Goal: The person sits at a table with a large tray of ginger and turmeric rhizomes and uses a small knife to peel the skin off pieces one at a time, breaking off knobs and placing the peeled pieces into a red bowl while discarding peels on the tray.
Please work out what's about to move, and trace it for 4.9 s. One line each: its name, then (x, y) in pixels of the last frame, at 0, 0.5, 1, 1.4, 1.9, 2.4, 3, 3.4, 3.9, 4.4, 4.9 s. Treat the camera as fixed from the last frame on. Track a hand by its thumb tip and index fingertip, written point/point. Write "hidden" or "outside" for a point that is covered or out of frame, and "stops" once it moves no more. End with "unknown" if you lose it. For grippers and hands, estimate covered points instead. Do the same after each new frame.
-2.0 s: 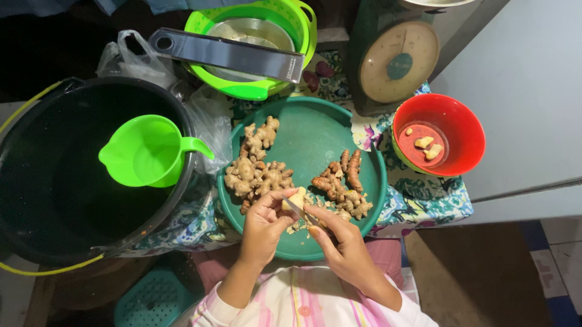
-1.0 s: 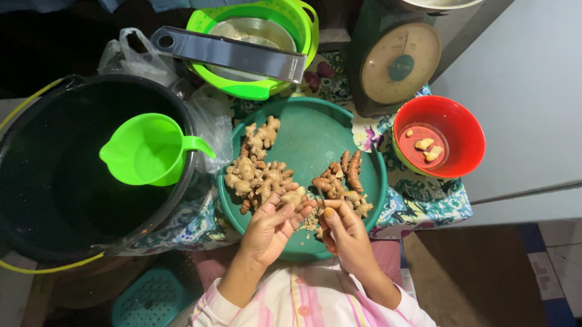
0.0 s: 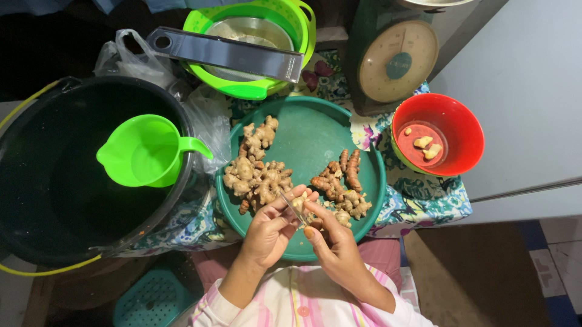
small paring knife: (303, 221) (303, 215) (310, 214) (306, 219) (313, 215) (304, 218) (311, 214) (308, 220) (304, 218) (315, 209) (319, 214)
left hand: (294, 213)/(303, 188) (298, 214)/(302, 195) (301, 215)/(304, 188) (290, 211)/(292, 190) (299, 217)/(300, 198) (292, 212)/(291, 195) (298, 213)/(297, 199) (292, 213)/(292, 192) (297, 220)/(297, 197) (297, 214)/(295, 196) (291, 208)/(291, 194)
right hand: (307, 232)/(306, 204) (306, 226)/(306, 207) (311, 219)/(308, 203) (308, 228)/(305, 198) (313, 218)/(307, 207) (308, 227)/(308, 202) (313, 217)/(310, 204) (312, 232)/(309, 203) (311, 228)/(308, 207) (317, 210)/(314, 195) (316, 223)/(317, 203)

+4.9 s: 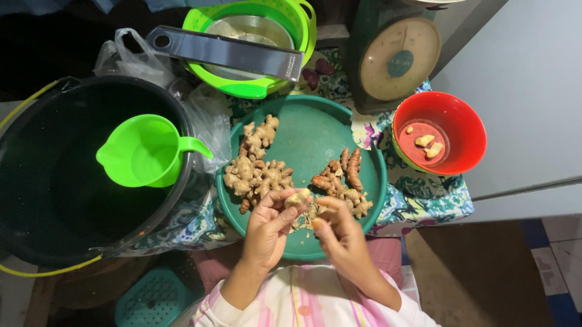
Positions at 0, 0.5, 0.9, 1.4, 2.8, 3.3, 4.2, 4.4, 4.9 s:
small paring knife: (320, 214) (304, 215) (302, 214) (320, 226) (304, 214) (308, 213) (305, 217) (317, 213) (316, 215)
left hand: (292, 208)/(292, 194) (300, 219)/(296, 197) (296, 218)/(291, 197) (282, 203)/(284, 193) (294, 207)/(292, 191) (293, 210)/(289, 194) (295, 214)/(295, 192) (297, 213)/(298, 195) (290, 210)/(291, 191)
right hand: (317, 223)/(318, 202) (307, 223)/(308, 204) (308, 225)/(303, 205) (328, 212)/(314, 189) (304, 223)/(302, 195) (314, 215)/(304, 199) (309, 226)/(306, 204) (319, 214)/(312, 193) (319, 216)/(309, 194)

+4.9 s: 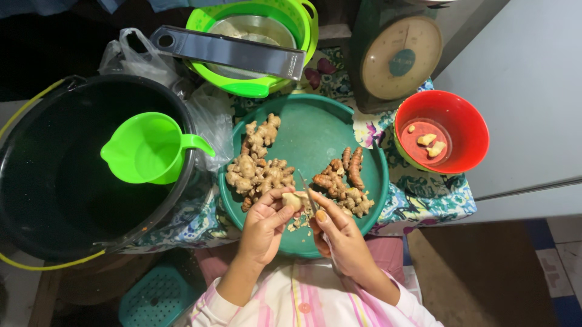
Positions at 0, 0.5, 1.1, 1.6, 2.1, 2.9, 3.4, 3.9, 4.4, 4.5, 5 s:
small paring knife: (316, 213) (318, 216) (316, 212) (305, 215) (309, 213) (327, 209) (332, 205) (331, 207) (307, 217) (315, 215) (312, 214)
left hand: (291, 208)/(292, 189) (290, 210)/(290, 191) (286, 202)/(293, 192) (288, 206)/(289, 193) (294, 209)/(292, 194) (296, 211)/(291, 194) (287, 202)/(297, 191) (281, 198)/(296, 188) (288, 208)/(298, 190) stops
right hand: (319, 213)/(310, 192) (323, 214)/(312, 194) (319, 215)/(312, 194) (308, 225)/(306, 200) (312, 217)/(308, 201) (332, 208)/(326, 192) (337, 204)/(327, 193) (337, 205)/(323, 200) (314, 228)/(310, 204) (317, 223)/(313, 200) (315, 223)/(316, 197)

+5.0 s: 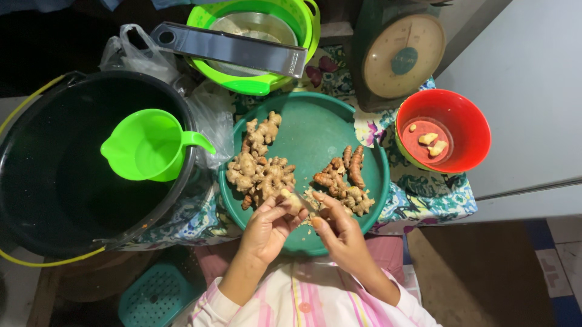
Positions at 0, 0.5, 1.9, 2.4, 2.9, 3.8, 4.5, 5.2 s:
small paring knife: (313, 213) (314, 208) (351, 199) (331, 216) (327, 206) (323, 191) (370, 207) (371, 198)
pale peeled ginger piece: (291, 201) (300, 210) (294, 199) (314, 213) (435, 150) stops
small unpeeled ginger rhizome: (329, 220) (329, 220) (329, 220) (329, 220) (329, 220) (324, 215) (366, 199) (371, 192)
left hand: (286, 205)/(290, 186) (292, 206)/(292, 200) (283, 197)/(297, 192) (309, 211)/(313, 208) (301, 216)/(303, 211) (314, 230)/(305, 213) (353, 203)/(360, 189) (345, 194)/(351, 193)
right hand: (316, 221)/(317, 195) (316, 213)/(312, 200) (341, 202)/(333, 190) (319, 224)/(317, 197) (438, 149)/(448, 137) (320, 213)/(329, 204) (377, 217)/(373, 190) (373, 208)/(373, 193)

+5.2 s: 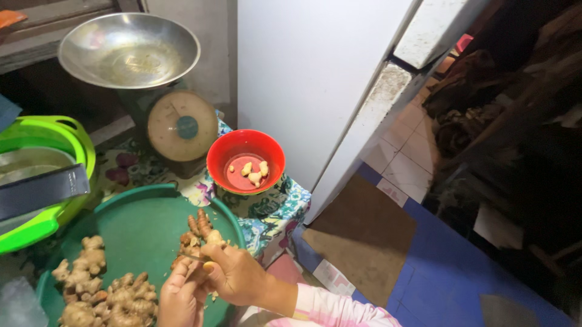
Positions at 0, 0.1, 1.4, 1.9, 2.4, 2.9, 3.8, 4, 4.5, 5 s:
small paring knife: (200, 259) (196, 260) (181, 286) (204, 255) (193, 253) outside (151, 323) (167, 313) (164, 311) (158, 316)
rounded ginger knob with yellow cut end: hidden hidden (175, 287) (167, 296) (142, 304) (137, 309) (141, 310) (143, 308) (147, 311) (139, 306)
small unpeeled ginger rhizome: (207, 250) (205, 250) (174, 277) (181, 293) stops
left hand: (199, 265)/(205, 259) (197, 269)/(202, 259) (189, 289)/(189, 280) (163, 301)/(158, 289) (127, 312)/(132, 289) (132, 326)/(129, 296) (141, 322)/(134, 299) (141, 323)/(136, 298) (150, 320)/(144, 298) (141, 321)/(133, 299)
right hand: (205, 267)/(201, 252) (200, 267)/(198, 253) (182, 284)/(182, 283) (196, 248)/(198, 256) (193, 259)/(177, 241) outside/(147, 305) outside/(150, 310) (181, 321)/(165, 303) (172, 315)/(157, 298) (172, 323)/(154, 302)

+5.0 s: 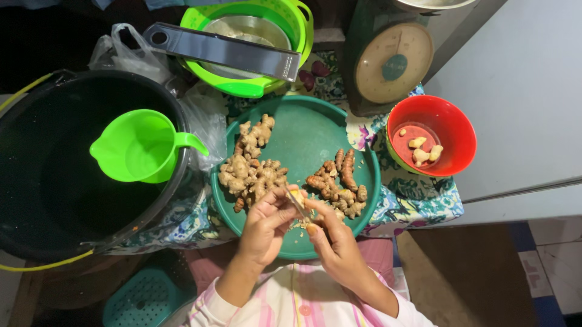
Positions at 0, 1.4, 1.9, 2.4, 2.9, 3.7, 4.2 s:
small paring knife: (305, 215) (300, 214) (300, 214) (304, 211) (309, 208) (320, 208) (328, 204)
rounded ginger knob with yellow cut end: (296, 197) (293, 195) (291, 195) (294, 197) (298, 211) (300, 201) (295, 199)
left hand: (292, 209)/(294, 188) (289, 211)/(291, 180) (290, 209)/(288, 180) (297, 213)/(291, 187) (299, 218)/(295, 192) (296, 215)/(295, 185) (286, 206)/(290, 185)
right hand: (310, 228)/(307, 203) (308, 231)/(306, 200) (306, 228)/(305, 201) (307, 222)/(306, 201) (309, 215)/(307, 199) (326, 207)/(315, 197) (330, 202)/(327, 198)

